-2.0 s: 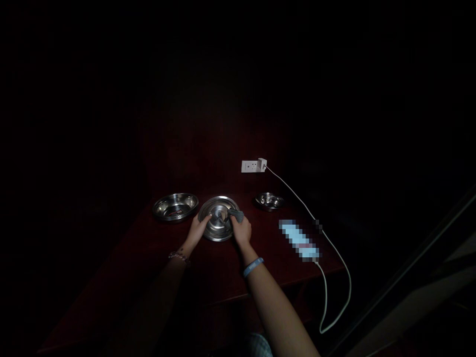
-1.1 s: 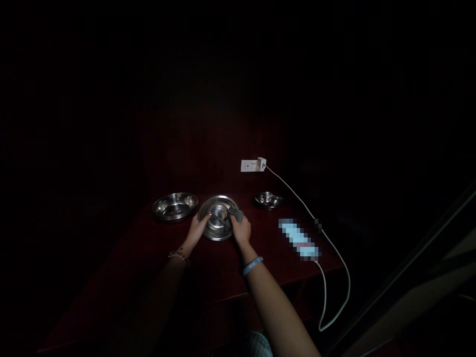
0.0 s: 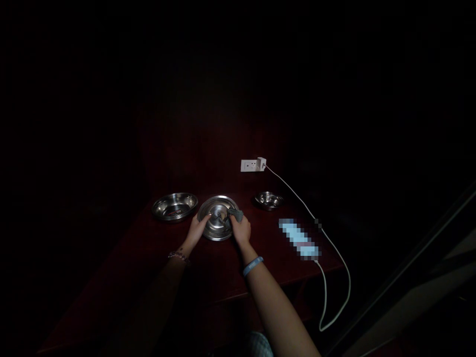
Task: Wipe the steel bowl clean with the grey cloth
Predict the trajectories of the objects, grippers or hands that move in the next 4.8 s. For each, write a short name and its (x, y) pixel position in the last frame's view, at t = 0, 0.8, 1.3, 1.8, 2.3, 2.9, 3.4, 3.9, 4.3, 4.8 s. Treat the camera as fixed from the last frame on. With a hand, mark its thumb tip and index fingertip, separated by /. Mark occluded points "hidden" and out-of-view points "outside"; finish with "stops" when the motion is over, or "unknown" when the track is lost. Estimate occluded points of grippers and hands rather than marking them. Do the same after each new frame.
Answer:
grey cloth: (236, 213) (236, 213) (236, 214) (236, 213) (237, 211) (226, 208) (224, 211) (223, 216) stops
left hand: (212, 212)/(211, 209) (211, 212)/(210, 209) (211, 212)/(210, 209) (212, 212)/(210, 209) (205, 207)/(208, 205) (199, 207)/(206, 205) (204, 206)/(210, 206) stops
right hand: (232, 215)/(231, 215) (232, 215)/(232, 216) (231, 215)/(232, 216) (232, 215)/(231, 215) (233, 211)/(240, 209) (228, 214)/(228, 202) (227, 214)/(227, 202) (224, 217)/(225, 205) (225, 218)/(223, 209) (220, 221)/(219, 212)

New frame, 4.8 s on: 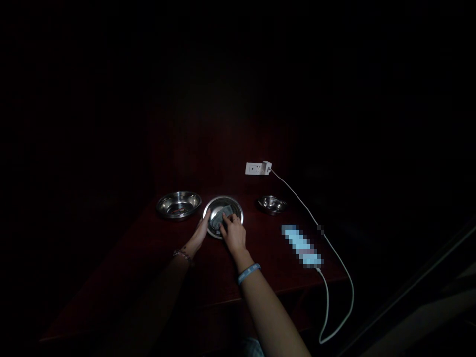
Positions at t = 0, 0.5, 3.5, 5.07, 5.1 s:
grey cloth: (222, 217) (223, 215) (237, 206) (245, 223) (245, 224)
left hand: (210, 208)/(215, 208) (215, 210)/(219, 211) (209, 214)/(214, 215) (227, 235)/(226, 214) (227, 238)/(226, 216)
right hand: (221, 223)/(222, 213) (224, 222)/(225, 206) (240, 208)/(239, 197) (240, 211)/(233, 210) (240, 211)/(233, 210)

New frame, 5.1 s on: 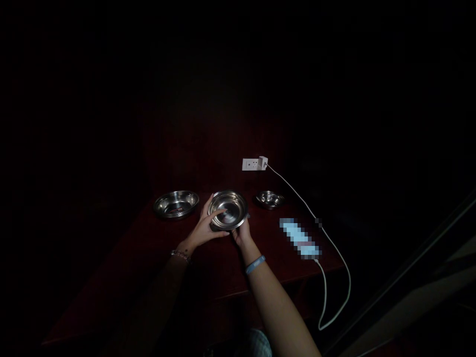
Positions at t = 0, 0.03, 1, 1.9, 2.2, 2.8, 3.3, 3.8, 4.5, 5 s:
round steel bowl: (228, 211) (228, 211) (221, 197) (212, 208) (218, 214) (216, 213) (208, 207) (208, 206) (216, 210) (209, 208)
grey cloth: (244, 219) (244, 220) hidden (212, 204) (220, 200) (233, 200) (225, 202) (212, 204) (241, 201) (220, 204)
left hand: (227, 232)/(225, 211) (227, 234)/(225, 212) (221, 210)/(219, 209) (207, 204)/(213, 202) (210, 203)/(217, 204) (201, 203)/(210, 199) (190, 205)/(197, 197) (190, 206)/(195, 198) (199, 205)/(201, 202) (193, 205)/(196, 199)

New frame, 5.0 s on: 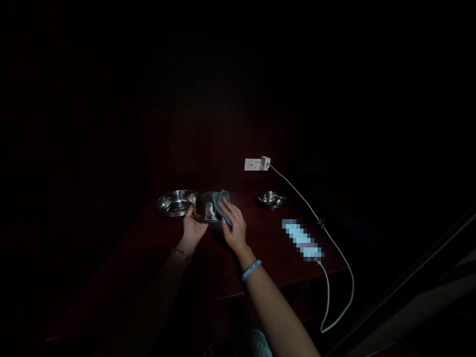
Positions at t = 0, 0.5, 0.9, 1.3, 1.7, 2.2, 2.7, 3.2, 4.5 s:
round steel bowl: (210, 207) (213, 208) (215, 210) (218, 208) (222, 209) (238, 202) (225, 207) stops
grey cloth: (222, 204) (213, 215) (213, 215) (217, 208) (223, 208) (255, 209) (240, 211) (238, 214) (232, 215)
left hand: (194, 205)/(198, 198) (194, 207)/(198, 201) (198, 205)/(202, 200) (205, 205)/(211, 198) (213, 205)/(220, 202) (223, 208)/(222, 221) unknown
right hand: (222, 218)/(218, 204) (211, 226)/(207, 213) (211, 230)/(208, 206) (220, 222)/(213, 203) (229, 218)/(222, 199) (251, 207)/(256, 200) (239, 207)/(237, 209) (237, 208)/(235, 211) (226, 211)/(228, 211)

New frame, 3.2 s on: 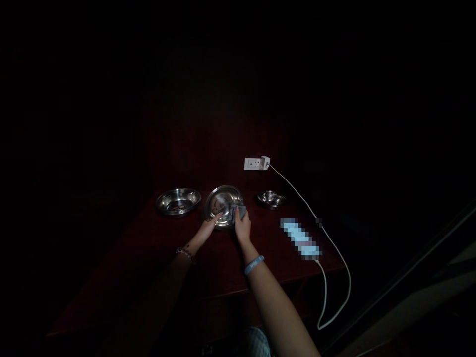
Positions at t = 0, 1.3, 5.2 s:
right hand: (237, 207)/(235, 210) (226, 210)/(228, 210) (233, 211)/(235, 211)

